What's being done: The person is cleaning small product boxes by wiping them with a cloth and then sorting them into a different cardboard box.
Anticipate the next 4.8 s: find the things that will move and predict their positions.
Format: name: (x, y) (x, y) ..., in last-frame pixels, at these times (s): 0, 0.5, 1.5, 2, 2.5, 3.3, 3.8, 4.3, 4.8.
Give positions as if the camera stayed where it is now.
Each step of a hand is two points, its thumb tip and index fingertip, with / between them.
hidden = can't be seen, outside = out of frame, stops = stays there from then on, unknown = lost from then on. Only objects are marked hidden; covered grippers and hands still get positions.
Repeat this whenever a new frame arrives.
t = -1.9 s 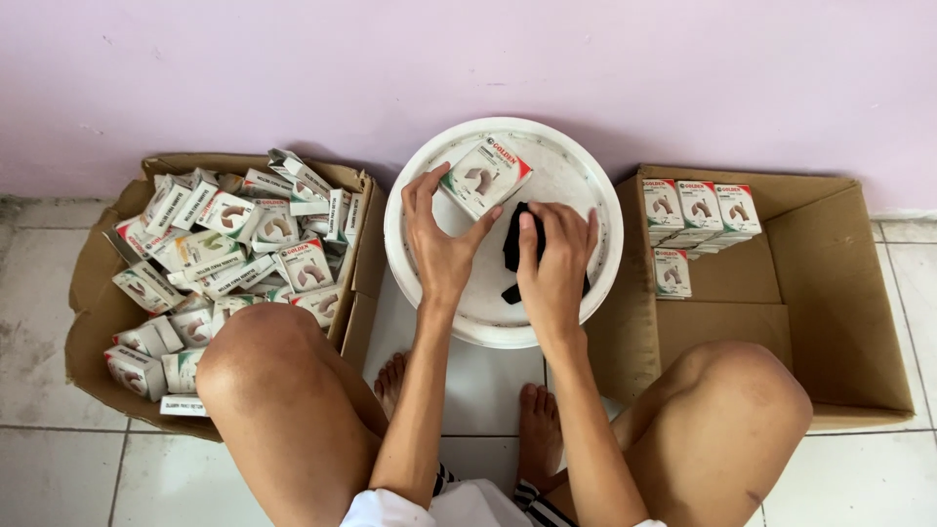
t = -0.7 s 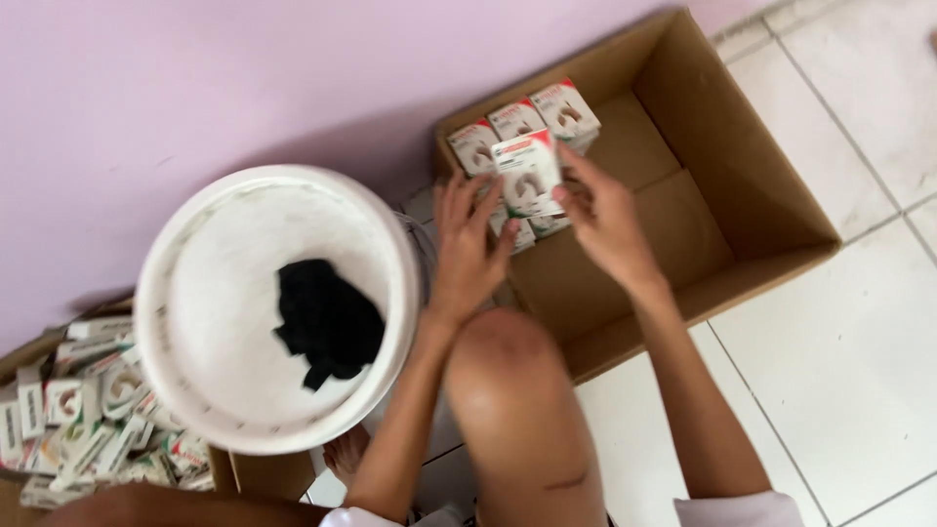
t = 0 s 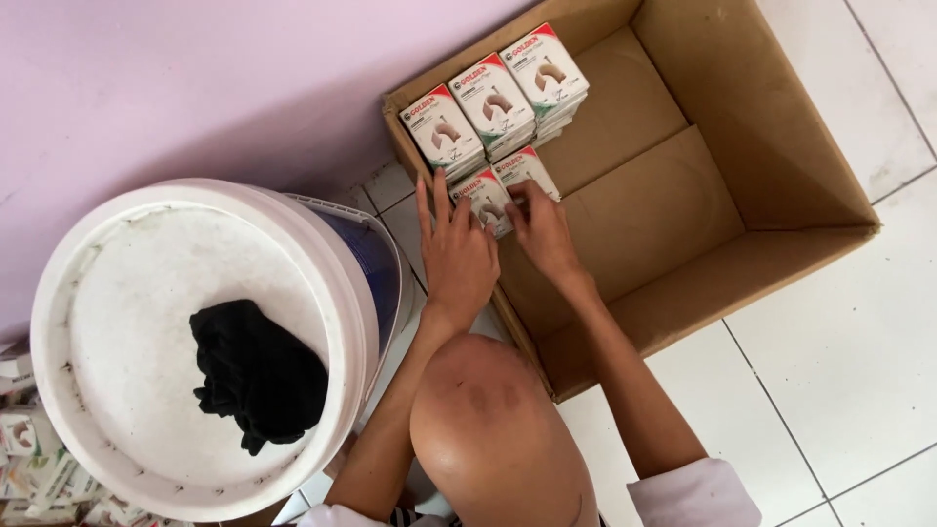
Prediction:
small white Golden product box: (485, 202) (480, 198) (477, 228) stops
left hand: (492, 224)/(472, 229) (492, 227)/(474, 239) (440, 241)/(481, 207) outside/(150, 402) outside outside outside outside outside
right hand: (507, 205)/(508, 191) (494, 206)/(497, 178) (498, 193)/(493, 159) (220, 342)/(187, 292) outside outside/(129, 526) outside outside/(98, 526) outside

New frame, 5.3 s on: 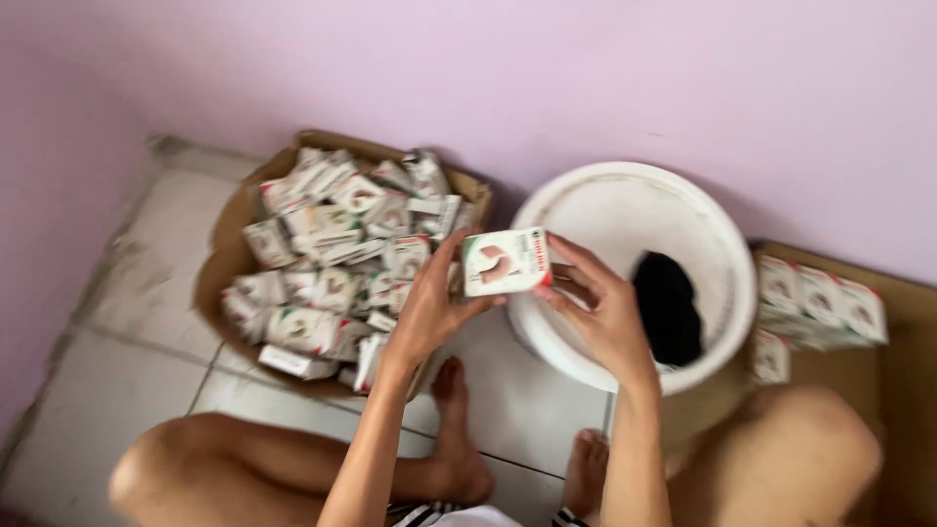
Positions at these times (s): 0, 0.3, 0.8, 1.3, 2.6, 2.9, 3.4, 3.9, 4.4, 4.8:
small white Golden product box: (505, 262) (612, 252) (635, 243) (639, 248) (645, 250) (640, 251) (640, 253) (647, 252) (642, 246) (642, 246)
black cloth: (666, 307) (666, 307) (705, 289) (659, 250) (657, 275) (658, 263) (659, 249) (657, 288) (659, 250) (655, 235)
left hand: (503, 306)/(470, 227) (588, 287)/(589, 219) (605, 275)/(610, 212) (625, 261)/(630, 211) (635, 270)/(629, 214) (630, 271)/(631, 213) (629, 277)/(632, 213) (637, 276)/(631, 216) (631, 271)/(629, 215) (620, 269)/(628, 212)
right hand: (539, 296)/(550, 240) (635, 291)/(658, 246) (697, 292)/(708, 263) (644, 255)/(654, 219) (654, 289)/(664, 252) (654, 272)/(670, 234) (651, 258)/(674, 219) (649, 306)/(664, 267) (653, 256)/(671, 224) (651, 238)/(676, 203)

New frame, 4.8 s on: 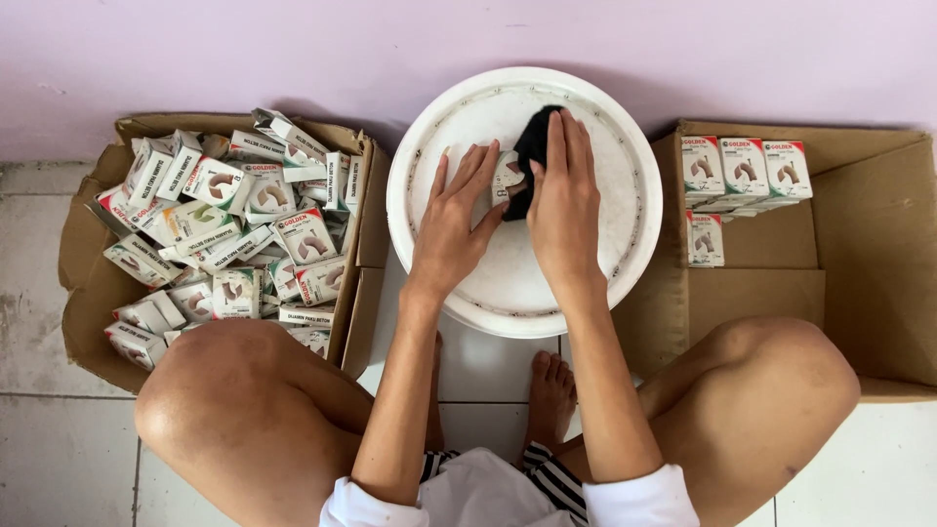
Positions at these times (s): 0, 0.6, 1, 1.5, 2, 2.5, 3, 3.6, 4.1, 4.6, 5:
black cloth: (540, 158) (553, 214) (546, 185) (544, 169) (547, 227) (542, 174) (545, 156) (544, 209) (542, 144) (547, 155) (550, 211)
right hand: (537, 162)/(553, 114) (549, 233)/(565, 188) (538, 196)/(547, 153) (535, 178)/(547, 134) (540, 246)/(544, 202) (535, 178)/(537, 138) (537, 163)/(544, 119) (540, 226)/(546, 184) (537, 141)/(547, 103) (537, 168)/(553, 124) (543, 234)/(549, 190)

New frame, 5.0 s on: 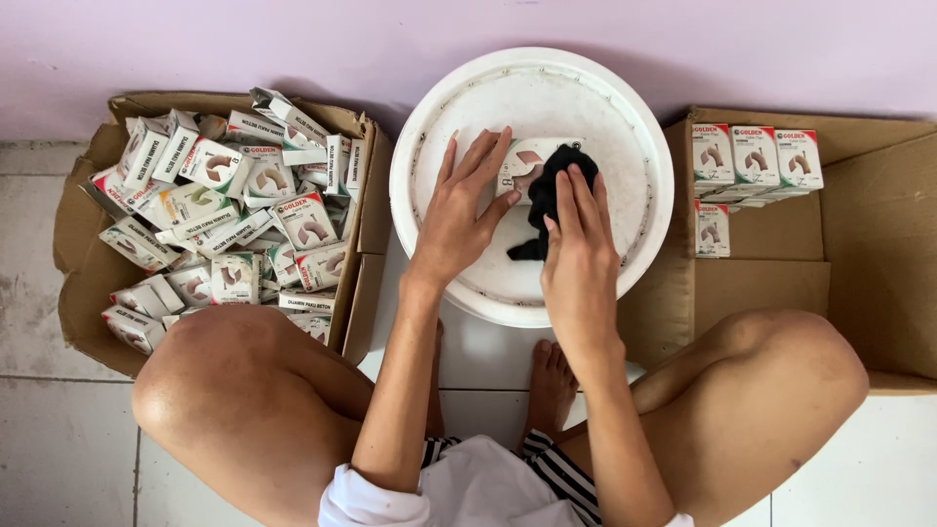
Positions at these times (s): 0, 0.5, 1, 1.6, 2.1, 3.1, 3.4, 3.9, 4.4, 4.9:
black cloth: (559, 196) (553, 157) (556, 150) (561, 190) (561, 183) (540, 201) (537, 223) (534, 164) (544, 142) (544, 212)
left hand: (522, 194)/(510, 126) (519, 197)/(511, 130) (517, 197)/(510, 128) (515, 188)/(512, 129) (516, 190)/(509, 125) (495, 213)/(500, 125) (489, 216)/(503, 127) (497, 216)/(473, 107) (497, 216)/(464, 109) (493, 218)/(478, 113)
right hand: (551, 221)/(559, 175) (543, 163)/(553, 121) (548, 157)/(563, 113) (542, 202)/(561, 161) (526, 183)/(546, 141) (509, 211)/(508, 170) (509, 232)/(507, 192) (503, 156)/(500, 118) (501, 137)/(518, 97) (517, 227)/(512, 181)

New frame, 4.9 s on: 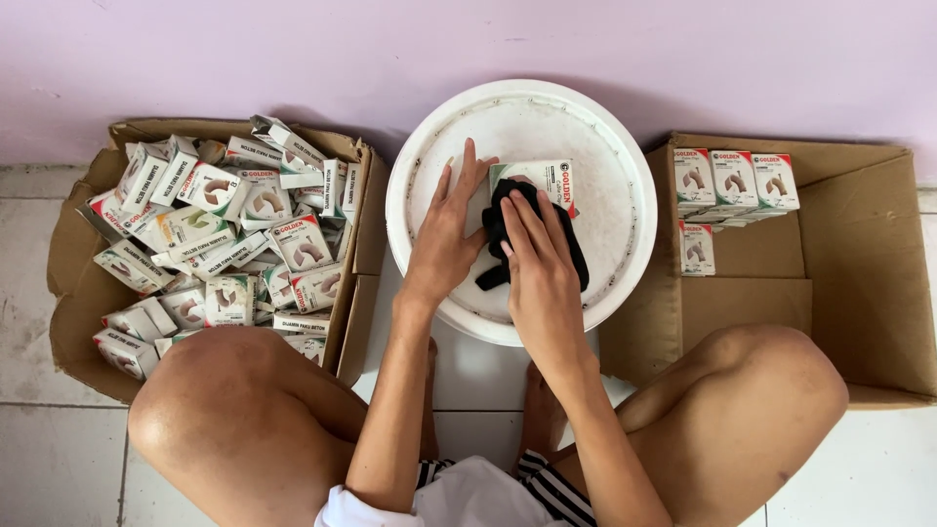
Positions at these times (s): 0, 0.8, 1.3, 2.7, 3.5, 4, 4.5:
black cloth: (533, 233) (528, 166) (532, 182) (524, 161) (531, 237) (529, 203) (530, 164)
right hand: (507, 247)/(502, 203) (492, 156)/(495, 118) (500, 186)/(502, 146) (491, 147)/(495, 116) (502, 252)/(502, 209) (496, 204)/(497, 168) (491, 150)/(501, 117)

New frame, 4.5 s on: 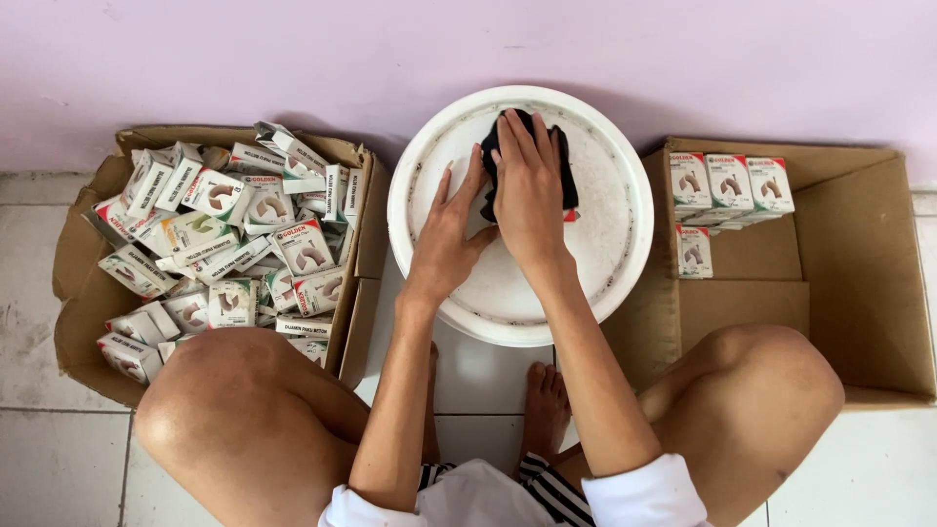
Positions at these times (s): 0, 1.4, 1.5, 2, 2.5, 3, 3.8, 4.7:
black cloth: (529, 165) (542, 170) (543, 174) (554, 210) (558, 217) (556, 173) (556, 219) (556, 190)
left hand: (498, 236)/(477, 145) (503, 234)/(497, 162) (500, 234)/(496, 161) (506, 232)/(501, 159) (515, 217)/(504, 159) (504, 227)/(501, 155) (521, 227)/(503, 159) (517, 224)/(503, 157)
right hand: (491, 152)/(500, 120) (508, 150)/(517, 120) (508, 160)/(518, 128) (537, 218)/(547, 180) (534, 217)/(540, 184) (532, 157)/(538, 128) (537, 226)/(546, 189) (533, 181)/(542, 150)

